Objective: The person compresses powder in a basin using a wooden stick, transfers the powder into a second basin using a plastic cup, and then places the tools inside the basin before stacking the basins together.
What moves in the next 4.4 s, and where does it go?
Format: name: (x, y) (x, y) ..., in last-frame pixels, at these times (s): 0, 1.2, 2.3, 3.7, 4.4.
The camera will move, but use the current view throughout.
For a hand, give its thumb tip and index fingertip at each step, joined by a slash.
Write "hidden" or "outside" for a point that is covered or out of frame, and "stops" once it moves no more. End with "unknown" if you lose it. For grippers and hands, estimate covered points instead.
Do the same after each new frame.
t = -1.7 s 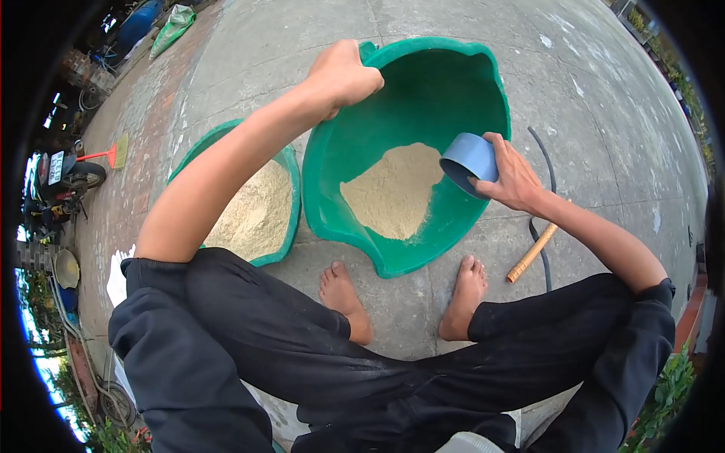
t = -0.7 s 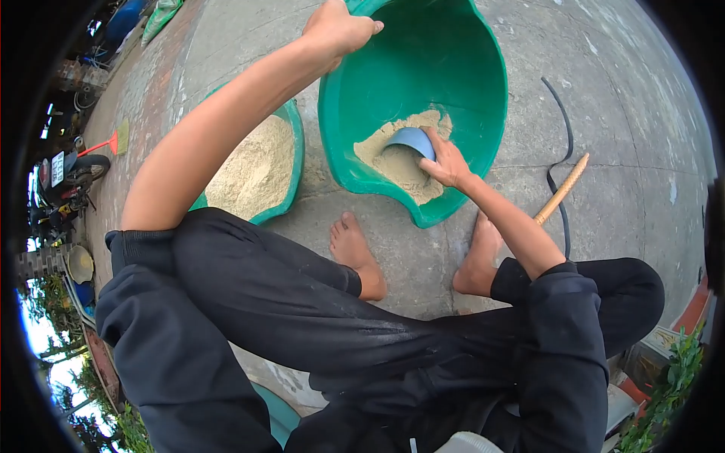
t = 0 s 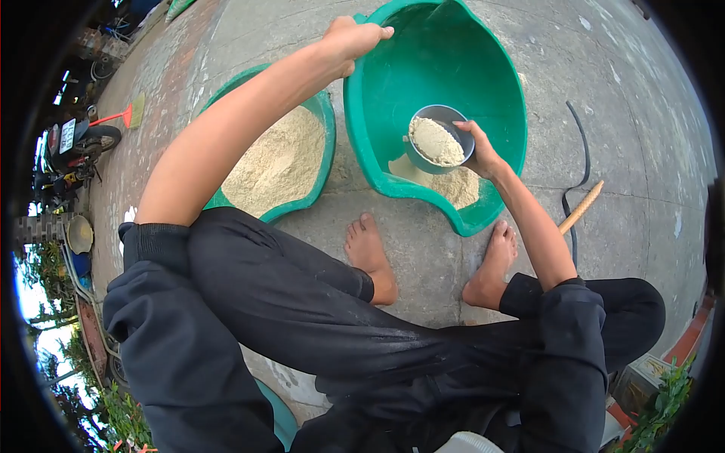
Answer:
bright green plastic basin: (436, 116) (449, 148) (477, 150) (507, 112) (504, 114)
blue plastic cup: (439, 139) (297, 103) (498, 119) (496, 113) (463, 142)
left hand: (389, 33)/(375, 40) (298, 20)/(287, 33) (398, 117)/(392, 110) (472, 48)/(459, 48) (473, 59)/(451, 48)
right hand: (458, 121)/(437, 125) (295, 95)/(315, 70) (495, 142)/(511, 103) (490, 140)/(509, 105) (463, 169)/(481, 130)

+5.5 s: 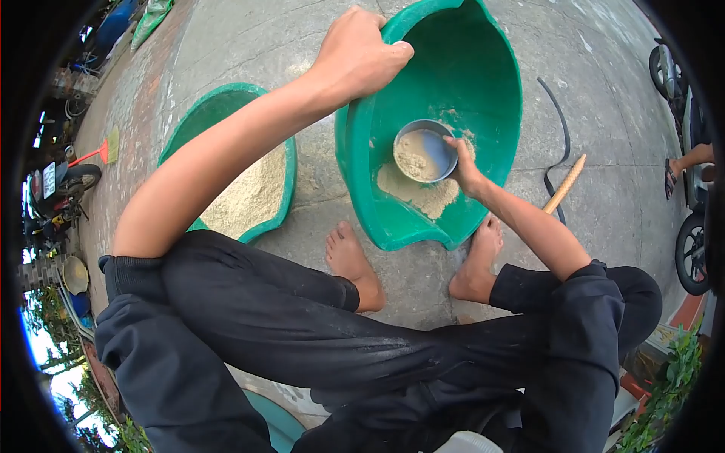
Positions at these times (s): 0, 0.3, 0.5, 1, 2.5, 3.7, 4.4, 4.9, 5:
bright green plastic basin: (429, 122) (429, 126) (431, 126) (431, 127) (432, 136) (423, 134) (400, 147) stops
blue plastic cup: (426, 152) (461, 119) (435, 155) (414, 168) (436, 175) (415, 162) (287, 95) (213, 103) (202, 105)
left hand: (404, 50)/(383, 57) (400, 47)/(377, 45) (402, 41)/(379, 43) (410, 47)/(392, 55) (413, 47)/(398, 54) (388, 42)/(383, 50) (259, 41)/(260, 43) unknown
right hand: (449, 136)/(434, 142) (458, 137)/(481, 109) (439, 168)/(456, 144) (431, 147)/(416, 154) (455, 156)/(441, 162) (439, 140)/(413, 145) (280, 88)/(310, 62) unknown

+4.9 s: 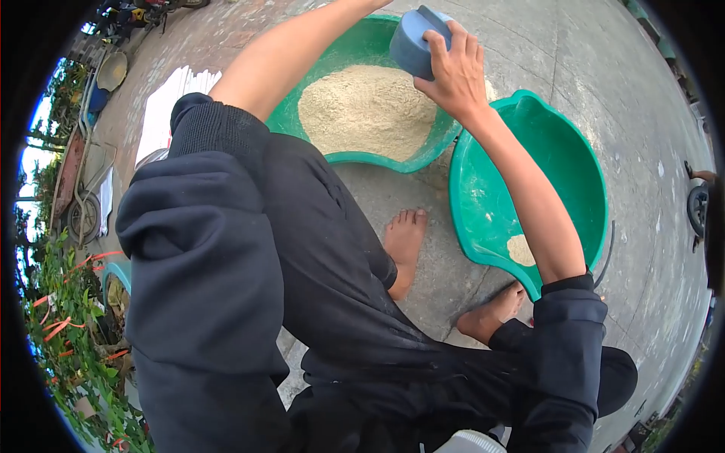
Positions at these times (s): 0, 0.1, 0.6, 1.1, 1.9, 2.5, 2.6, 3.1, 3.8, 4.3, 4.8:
bright green plastic basin: (528, 195) (528, 195) (538, 202) (598, 179) outside outside outside outside (572, 188) (560, 183) (555, 180)
blue plastic cup: (460, 43) (445, 33) (621, 218) (650, 226) (648, 220) (641, 207) (641, 200) (667, 166) (592, 201) stops

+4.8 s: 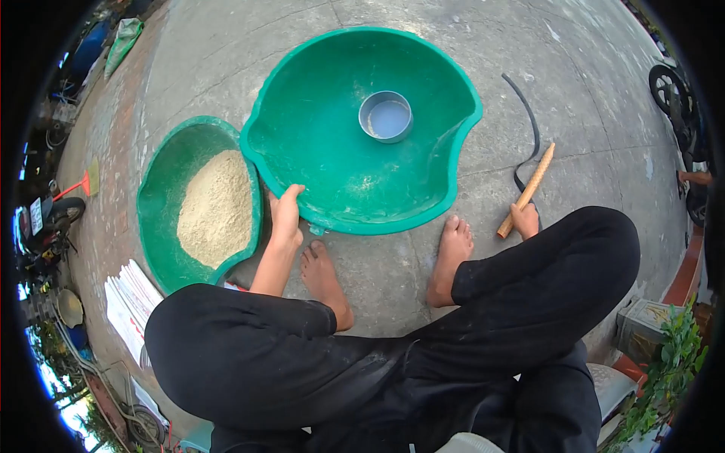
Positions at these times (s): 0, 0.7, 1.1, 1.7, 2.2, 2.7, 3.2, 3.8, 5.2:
bright green plastic basin: (360, 130) (331, 143) (311, 134) (132, 223) (160, 218) (177, 213) (175, 219) (107, 214) (107, 214)
dusty green basin of powder: (199, 205) (199, 205) (199, 205) (199, 205) (199, 205) (199, 205) (207, 224) (135, 218) (135, 218)
blue plastic cup: (386, 117) (360, 123) (365, 120) (147, 217) (181, 223) (199, 222) (191, 223) hidden hidden
wooden stick: (529, 190) (355, 152) (329, 150) (139, 237) (168, 231) (184, 228) (179, 227) hidden (81, 277)
left hand: (299, 185)/(287, 174) (317, 190)/(311, 174) (276, 188)/(276, 164) (96, 266)/(98, 258) (119, 254)/(118, 248) (140, 256)/(133, 254) (189, 318)/(196, 301) (171, 221)/(179, 204) (262, 299)/(268, 285)
right hand: (514, 203)/(524, 207) (462, 122)/(472, 108) (494, 75)/(477, 81) (181, 148)/(196, 137) (222, 197)/(233, 182) (217, 229)/(253, 193) (246, 226)/(255, 188) (153, 245)/(139, 218) unknown

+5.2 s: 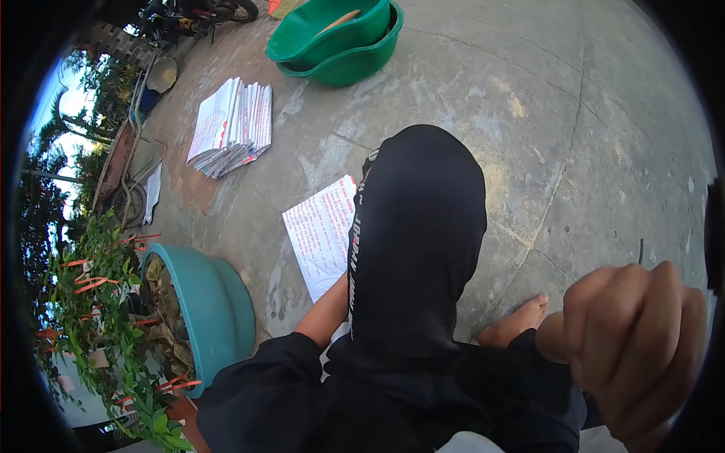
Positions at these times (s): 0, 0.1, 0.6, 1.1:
left hand: (389, 217)/(397, 212) (389, 220)/(395, 214) (381, 226)/(384, 214) (362, 230)/(361, 211)

